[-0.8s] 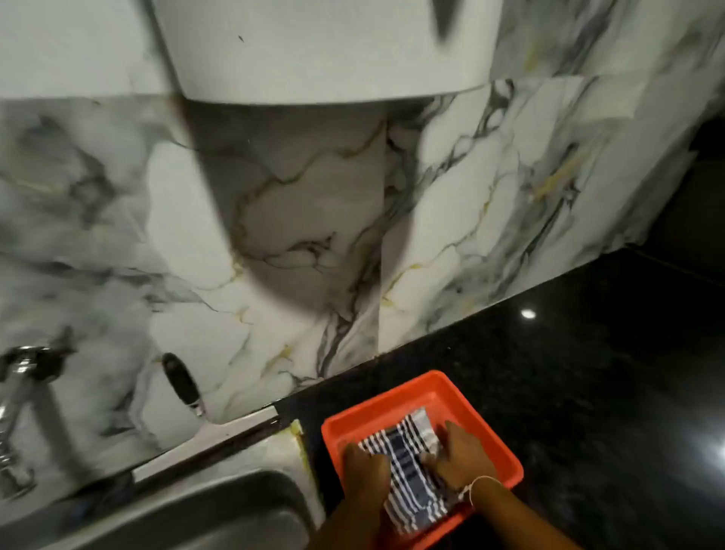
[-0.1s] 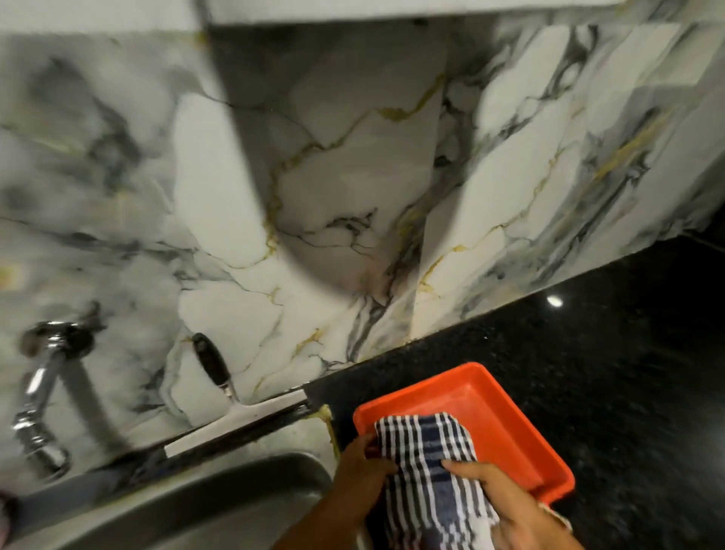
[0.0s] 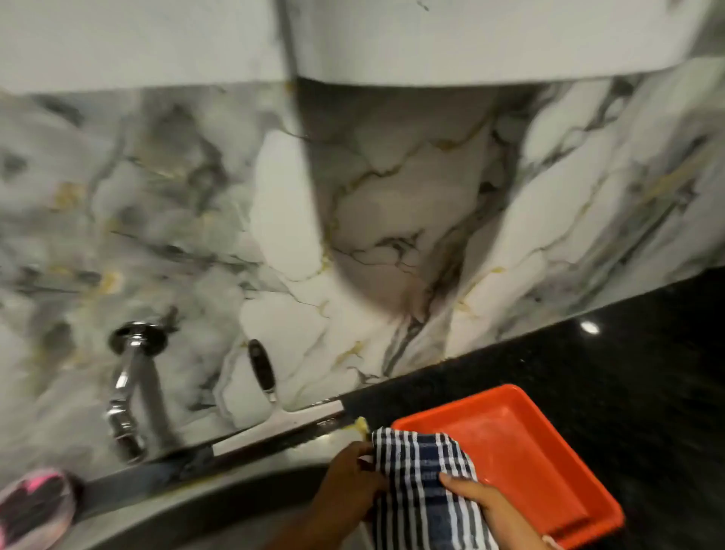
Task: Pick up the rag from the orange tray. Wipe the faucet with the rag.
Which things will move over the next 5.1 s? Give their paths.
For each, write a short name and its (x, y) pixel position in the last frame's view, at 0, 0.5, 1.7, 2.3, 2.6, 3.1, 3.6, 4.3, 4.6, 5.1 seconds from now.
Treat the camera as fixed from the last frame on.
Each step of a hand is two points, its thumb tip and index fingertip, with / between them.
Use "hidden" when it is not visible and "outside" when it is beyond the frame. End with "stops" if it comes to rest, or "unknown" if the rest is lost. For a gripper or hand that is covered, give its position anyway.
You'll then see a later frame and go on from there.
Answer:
blue and white striped rag: (426, 493) (92, 330) (106, 334) (111, 377) (134, 362) (66, 392) (103, 397) (150, 388) (96, 409) (83, 433)
left hand: (386, 483)/(390, 455) (19, 257)/(34, 214) (31, 248)/(36, 189) stops
right hand: (431, 490)/(427, 471) (84, 364)/(83, 350) (87, 370)/(95, 363) (128, 352)/(87, 368) (106, 400)/(77, 389) (85, 435)/(94, 408) (117, 347)/(80, 370) (106, 386)/(128, 399) (70, 457)/(75, 431) (82, 468)/(59, 445)

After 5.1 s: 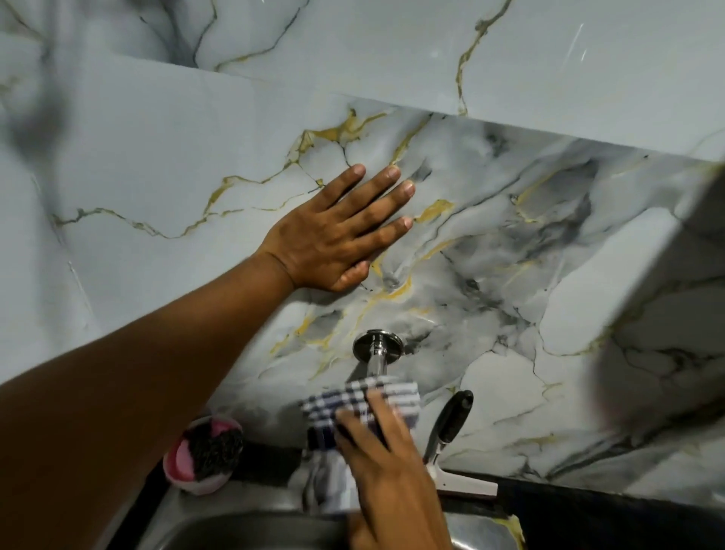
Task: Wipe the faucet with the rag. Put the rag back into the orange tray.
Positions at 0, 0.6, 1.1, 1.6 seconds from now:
blue and white striped rag: (349, 437) (377, 443) outside outside
left hand: (375, 247)/(408, 197) (385, 273)/(399, 237) outside outside
right hand: (349, 477)/(325, 437) (410, 483)/(397, 459) outside outside

